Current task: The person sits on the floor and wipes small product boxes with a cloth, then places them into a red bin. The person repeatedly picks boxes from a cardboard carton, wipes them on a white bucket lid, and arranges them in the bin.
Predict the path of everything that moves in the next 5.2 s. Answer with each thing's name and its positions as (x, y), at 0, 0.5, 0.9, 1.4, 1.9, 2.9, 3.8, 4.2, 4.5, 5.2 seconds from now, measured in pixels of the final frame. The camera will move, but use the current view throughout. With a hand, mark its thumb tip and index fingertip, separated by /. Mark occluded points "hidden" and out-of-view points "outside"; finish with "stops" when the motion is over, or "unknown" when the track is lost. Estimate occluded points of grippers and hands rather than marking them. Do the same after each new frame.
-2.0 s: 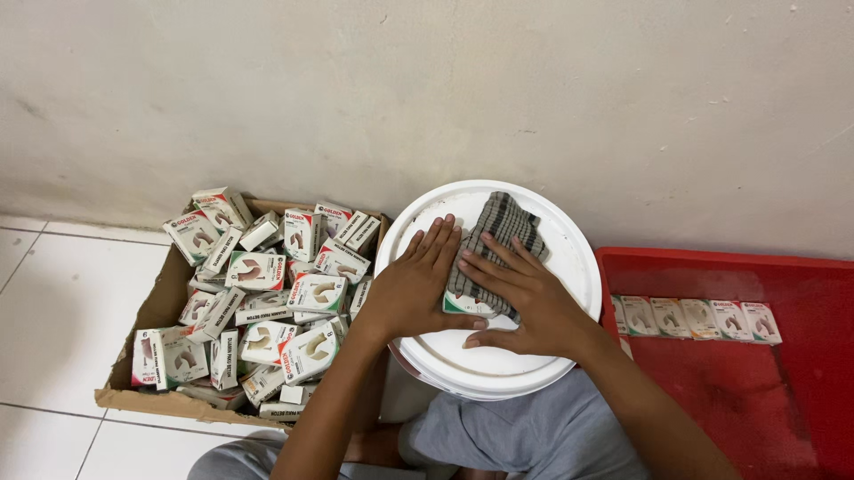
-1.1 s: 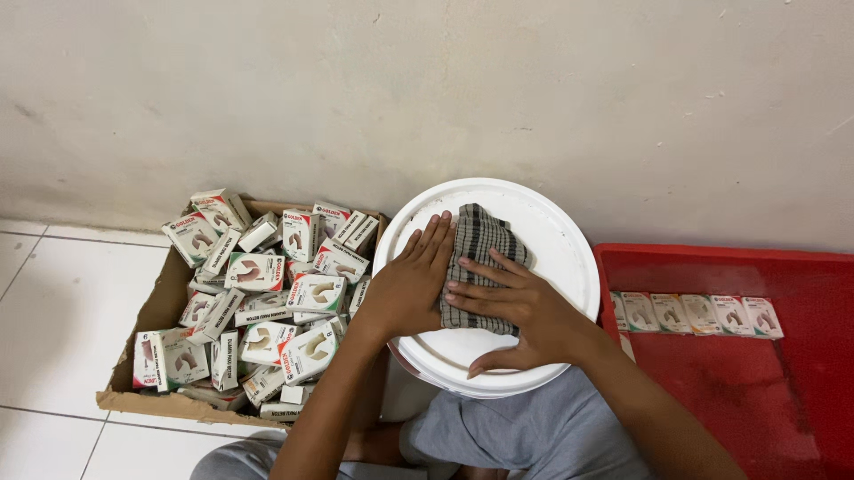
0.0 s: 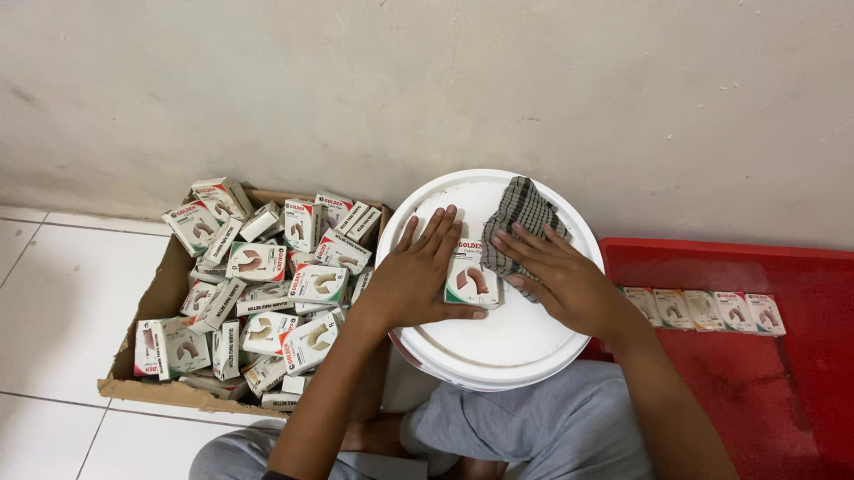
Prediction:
small Golden cable clip box: (471, 276) (446, 269) (444, 270) (447, 271) (629, 277) (767, 335) (663, 362) (652, 351) (647, 347) (683, 343)
left hand: (485, 321)/(460, 227) (454, 326)/(423, 215) (453, 328)/(417, 224) (454, 319)/(418, 217) (624, 331)/(601, 206) (746, 364)/(749, 292) (651, 387)/(656, 327) (646, 352)/(646, 316) (633, 335)/(639, 308) (681, 363)/(716, 277)
right hand: (512, 281)/(492, 250) (467, 319)/(466, 236) (446, 318)/(463, 232) (445, 323)/(467, 226) (622, 340)/(669, 225) (749, 366)/(792, 320) (663, 388)/(677, 351) (655, 379)/(664, 342) (656, 370)/(661, 332) (705, 325)/(767, 257)

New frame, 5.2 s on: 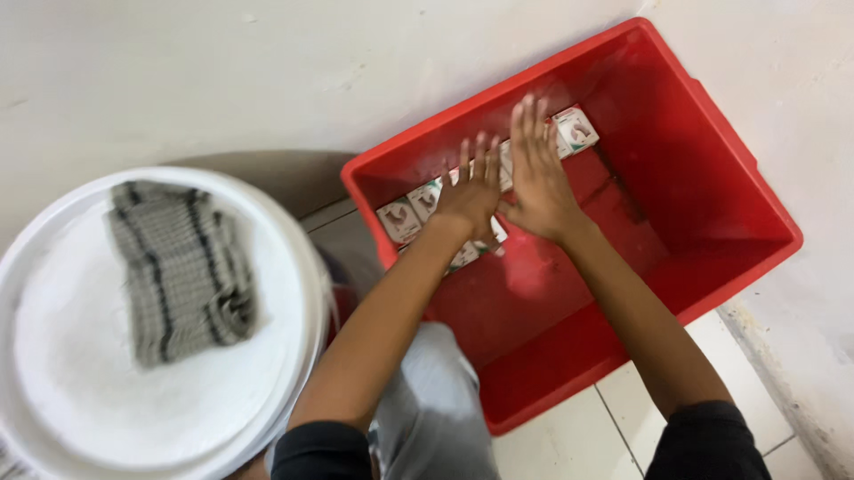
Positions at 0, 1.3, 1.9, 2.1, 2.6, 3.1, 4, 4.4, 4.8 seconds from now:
left hand: (498, 254)/(494, 144) outside outside outside outside outside outside outside outside
right hand: (501, 206)/(514, 108) outside outside outside outside outside outside outside outside

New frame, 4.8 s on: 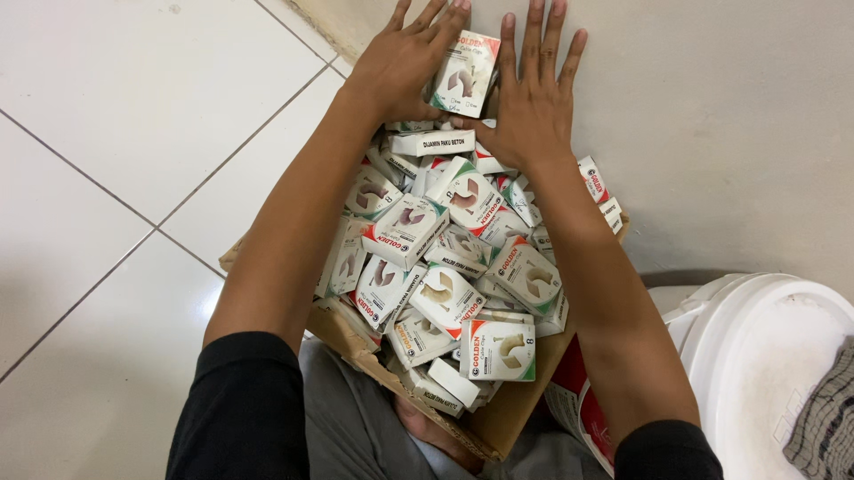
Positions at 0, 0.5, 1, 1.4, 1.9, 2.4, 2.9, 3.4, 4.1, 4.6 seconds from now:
gray checkered cloth: (825, 416) (825, 416) (825, 416) (825, 416) (825, 416) (839, 401) (824, 407) (817, 406) (828, 402) (826, 400)
small Golden cable clip box with handwriting: (466, 73) (466, 75) (552, 58) outside outside outside outside outside outside outside
left hand: (446, 124)/(466, 8) (458, 120)/(451, 1) (488, 107)/outside (711, 240)/(793, 15) (766, 479)/(811, 350) outside/(831, 362) outside/(831, 380) outside/(833, 378) stops
right hand: (439, 117)/(507, 15) (438, 116)/(506, 12) (466, 105)/outside (688, 244)/outside (754, 458)/outside outside/(850, 454) outside/(844, 450) outside/(826, 460) outside/(837, 435) outside/(831, 437)

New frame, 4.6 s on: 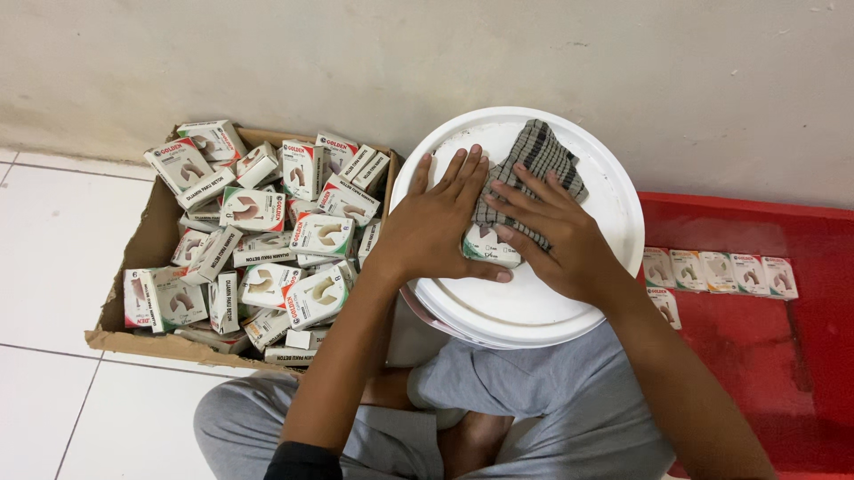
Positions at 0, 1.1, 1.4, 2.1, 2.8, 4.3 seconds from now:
gray checkered cloth: (531, 183) (534, 184) (514, 204) (515, 205) (535, 187) (513, 207)
small Golden cable clip box with handwriting: (490, 236) (490, 240) (468, 248) (469, 249) (486, 242) hidden
right hand: (501, 232)/(485, 207) (505, 233)/(491, 205) (490, 278)/(476, 248) (492, 267)/(477, 242) (501, 243)/(488, 211) (483, 297)/(472, 240)

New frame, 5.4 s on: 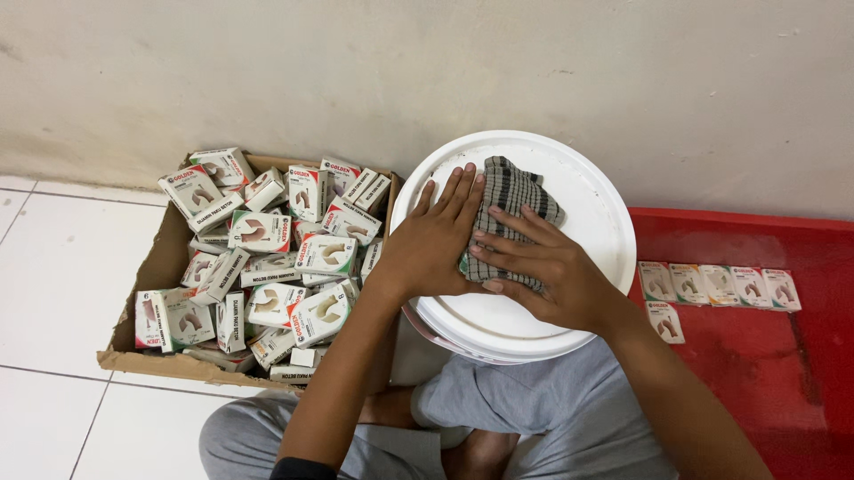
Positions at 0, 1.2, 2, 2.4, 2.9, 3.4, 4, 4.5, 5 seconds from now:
gray checkered cloth: (510, 223) (515, 224) (535, 204) (516, 216) (513, 225) (513, 222) (513, 225) (522, 214) (528, 210)
small Golden cable clip box with handwriting: hidden (465, 260) (487, 251) (470, 262) (464, 264) (463, 261) (464, 265) (475, 263) hidden
right hand: (488, 285)/(470, 255) (491, 289)/(474, 267) (501, 251)/(486, 223) (491, 272)/(476, 247) (491, 287)/(474, 263) (490, 283)/(472, 260) (493, 282)/(475, 260) (495, 271)/(479, 242) (496, 263)/(482, 234)

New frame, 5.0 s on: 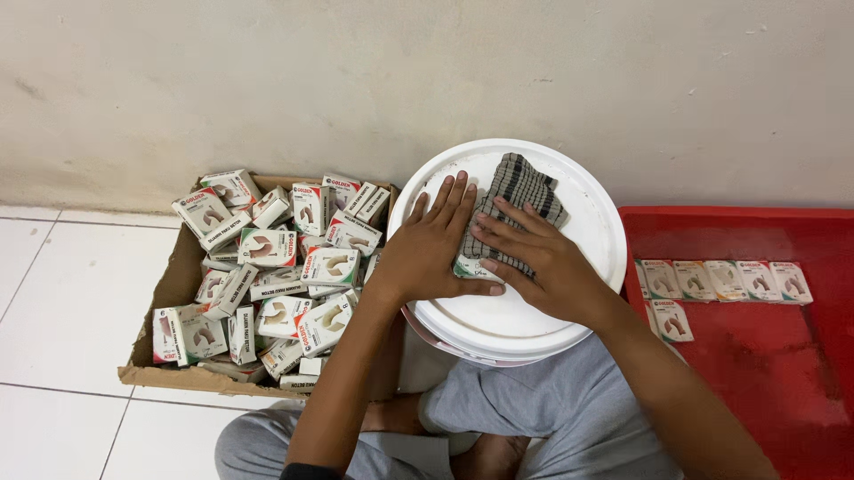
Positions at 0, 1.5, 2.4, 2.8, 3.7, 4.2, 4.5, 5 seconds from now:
gray checkered cloth: (514, 213) (501, 227) (501, 223) (512, 213) (503, 223) (502, 225) (512, 216) (515, 210)
small Golden cable clip box with handwriting: hidden (457, 267) (457, 266) (474, 263) (458, 265) (465, 266) (470, 266) (476, 261)
right hand: (486, 265)/(471, 238) (484, 283)/(466, 264) (483, 280)/(464, 256) (487, 266)/(469, 233) (484, 275)/(464, 253) (485, 282)/(465, 259) (487, 270)/(472, 245) (487, 261)/(471, 230)

